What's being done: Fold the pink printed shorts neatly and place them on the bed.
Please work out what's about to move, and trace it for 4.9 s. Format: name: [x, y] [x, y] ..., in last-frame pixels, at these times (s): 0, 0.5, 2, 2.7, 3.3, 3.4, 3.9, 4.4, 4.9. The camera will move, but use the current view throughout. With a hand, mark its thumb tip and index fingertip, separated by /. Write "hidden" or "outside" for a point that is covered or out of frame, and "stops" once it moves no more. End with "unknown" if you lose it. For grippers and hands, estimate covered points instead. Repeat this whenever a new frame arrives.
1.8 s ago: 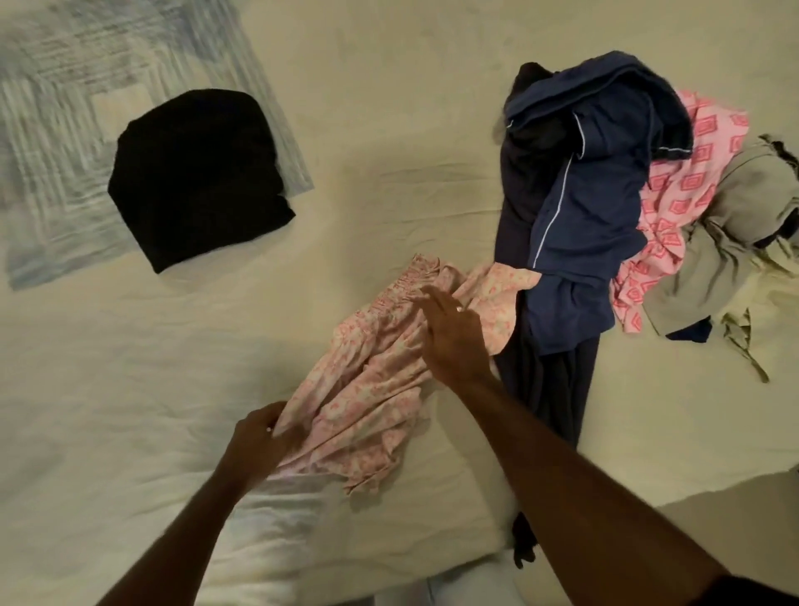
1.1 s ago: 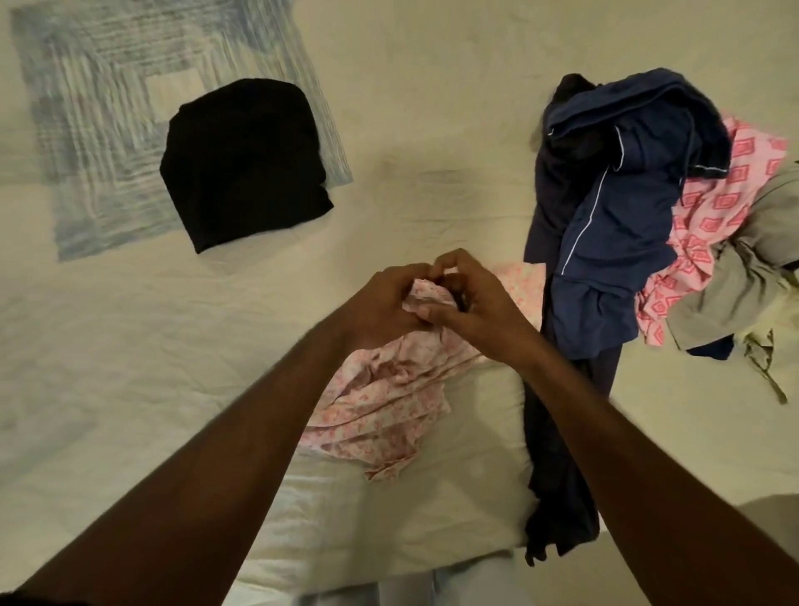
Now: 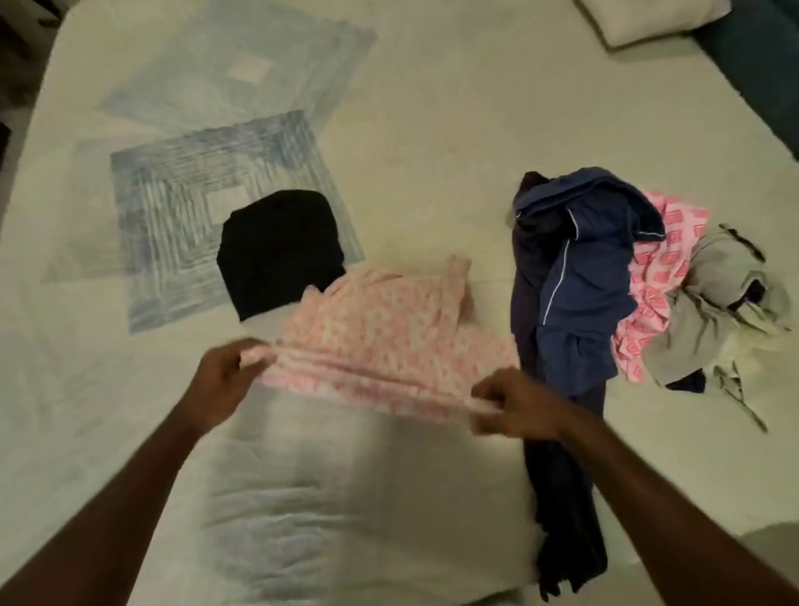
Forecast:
pink floral printed shorts: [387, 344] [333, 472] [321, 409] [323, 451] [322, 459] [322, 474] [316, 479] [357, 470] [336, 476]
left hand: [278, 355]/[282, 351] [206, 583]/[215, 550] [198, 357]/[200, 352] [232, 457]/[215, 451] [221, 500]/[211, 485] [214, 527]/[205, 509] [295, 474]/[275, 427] [372, 503]/[343, 414] [325, 453]/[289, 424]
right hand: [474, 424]/[501, 413] [427, 576]/[430, 557] [415, 343]/[417, 339] [435, 521]/[426, 517] [408, 536]/[424, 523] [423, 554]/[430, 536] [391, 477]/[426, 477] [430, 450]/[427, 445] [380, 443]/[390, 403]

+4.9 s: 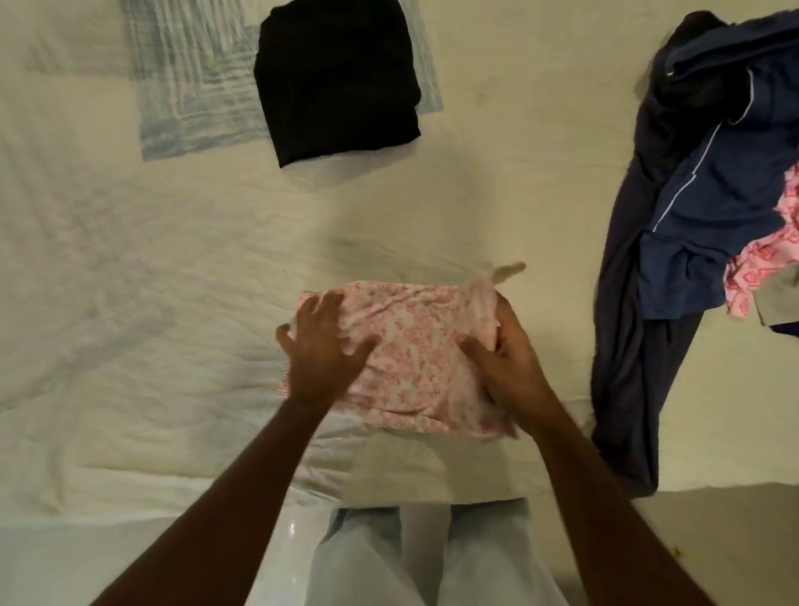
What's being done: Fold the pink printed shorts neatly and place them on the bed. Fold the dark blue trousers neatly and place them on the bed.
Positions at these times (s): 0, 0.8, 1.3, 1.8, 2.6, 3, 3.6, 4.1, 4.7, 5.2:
pink floral printed shorts: [402, 359] [377, 351] [377, 347] [463, 194] [415, 68] [340, 104] [326, 90] stops
dark blue trousers: [630, 331] [630, 331] [630, 331] [630, 331] [630, 331] [630, 331] [630, 331] [630, 331] [665, 278] [644, 255]
blue shorts with white piping: [718, 175] [718, 175] [718, 175] [718, 175] [718, 175] [718, 175] [718, 175] [737, 159] [795, 148] outside
left hand: [379, 333]/[338, 295] [339, 332]/[313, 337] [349, 333]/[327, 302] [450, 163]/[419, 131] [388, 3]/outside [310, 52]/[266, 30] [511, 146]/[506, 144] [623, 235]/[618, 233] [638, 255]/[625, 244] [637, 365]/[628, 362]
right hand: [457, 331]/[472, 288] [415, 334]/[434, 329] [421, 315]/[421, 317] [528, 125]/[526, 129] outside [406, 33]/[409, 25] [534, 154]/[534, 155] [632, 267]/[668, 268] [795, 306]/outside [622, 309]/[615, 295]

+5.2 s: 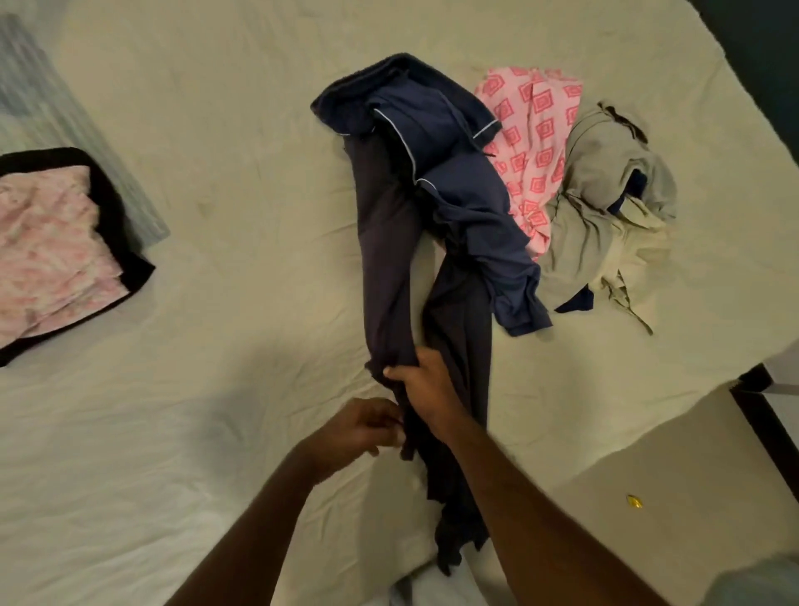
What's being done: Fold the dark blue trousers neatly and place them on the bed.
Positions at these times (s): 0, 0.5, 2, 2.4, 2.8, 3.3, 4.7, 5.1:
dark blue trousers: [399, 306] [356, 406] [462, 604] outside [577, 566] outside [482, 599] [500, 593]
left hand: [404, 436]/[408, 426] [334, 458]/[330, 410] outside outside outside/[443, 548] [179, 475]/[210, 425] [155, 498]/[140, 472] [424, 573]/[434, 481]
right hand: [390, 372]/[384, 358] [343, 540]/[335, 506] outside/[531, 568] unknown

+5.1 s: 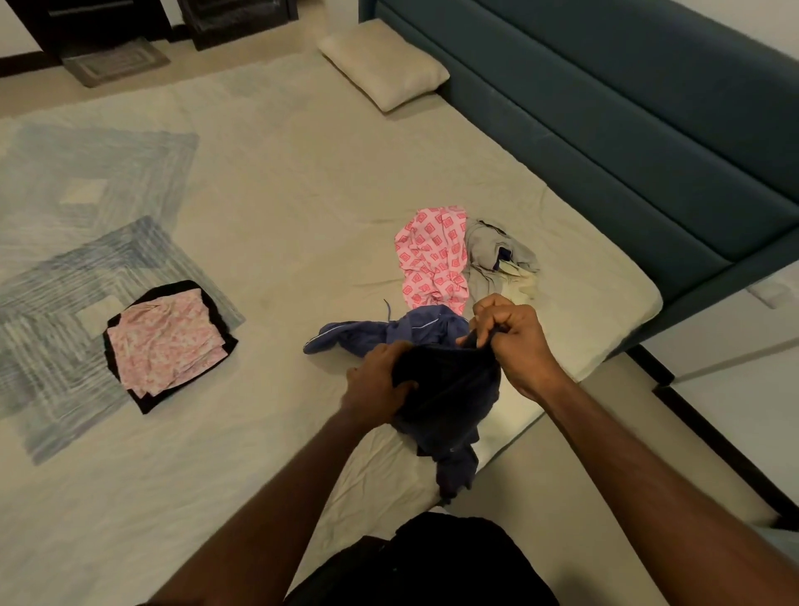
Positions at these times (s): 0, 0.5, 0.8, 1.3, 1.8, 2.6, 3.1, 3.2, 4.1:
dark blue trousers: [447, 400] [452, 407] [459, 411] [434, 382] [378, 300] [362, 311] [336, 274] [332, 278] [332, 415]
left hand: [414, 382]/[412, 353] [413, 318]/[395, 315] [467, 362]/[454, 350] [416, 294]/[421, 304] [246, 204]/[237, 173] [215, 250]/[235, 251] [102, 182]/[101, 154] [76, 196]/[76, 174] [151, 419]/[166, 403]
right hand: [490, 353]/[473, 346] [497, 347]/[477, 341] [473, 324]/[469, 319] [436, 347]/[431, 312] [467, 295]/[476, 288] [480, 252]/[474, 262] [542, 262]/[536, 248] [556, 248]/[551, 233] [454, 444]/[456, 431]

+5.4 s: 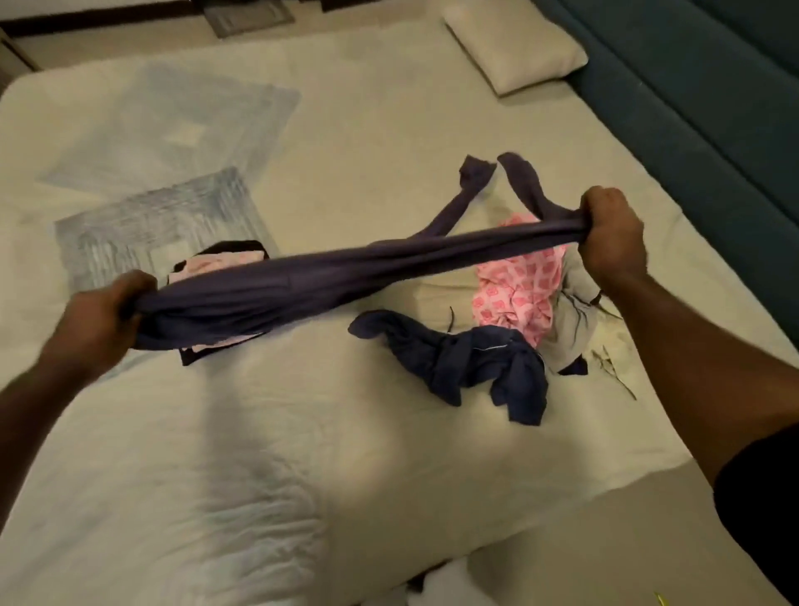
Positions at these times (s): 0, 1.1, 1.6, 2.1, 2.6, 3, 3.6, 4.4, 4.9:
dark blue trousers: [343, 275] [330, 382] [385, 393] [400, 386] [411, 369] [411, 369] [379, 359] [347, 342] [356, 343]
left hand: [147, 305]/[153, 294] [452, 446]/[454, 442] [574, 413]/[546, 387] [555, 357]/[563, 372] [518, 356]/[528, 349] [435, 285]/[430, 272] [424, 316]/[413, 326] [321, 267]/[323, 280] [339, 263]/[342, 266]
right hand: [593, 226]/[587, 216] [577, 409]/[574, 404] [579, 375]/[567, 375] [566, 383]/[557, 379] [636, 382]/[656, 372] [521, 262]/[520, 252] [453, 265]/[458, 269] [484, 218]/[484, 223] [573, 235]/[585, 234]

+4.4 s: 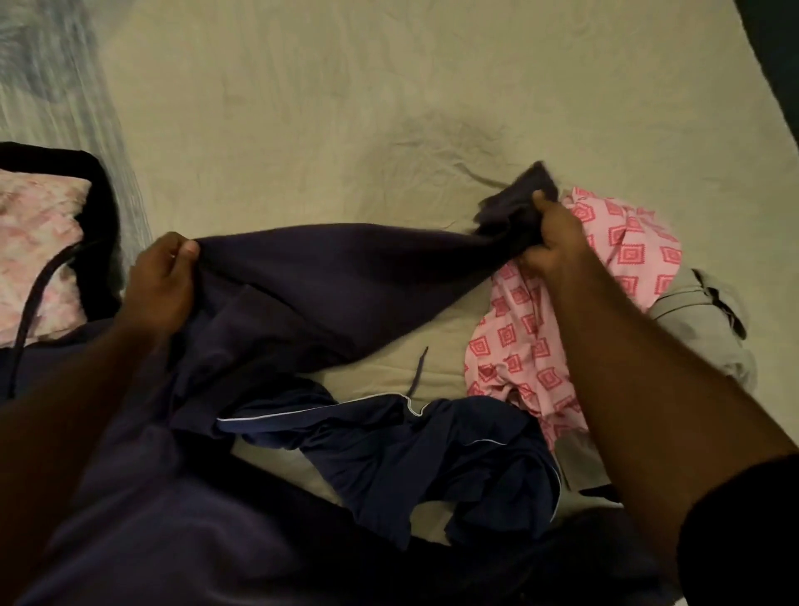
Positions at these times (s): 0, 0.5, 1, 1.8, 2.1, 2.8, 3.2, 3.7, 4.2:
dark blue trousers: [187, 444] [205, 450] [201, 446] [196, 471] [174, 486] [220, 538] [209, 561] [273, 517] [252, 544]
left hand: [190, 244]/[194, 268] [230, 240]/[235, 246] [96, 319]/[87, 315] [13, 397]/outside outside outside outside outside/[90, 584] [439, 521]/[426, 488]
right hand: [527, 196]/[522, 203] [696, 279]/[713, 277] [435, 297]/[446, 259] [260, 308]/[275, 299] [232, 336]/[242, 338] outside/[234, 579] outside outside [475, 422]/[478, 418]

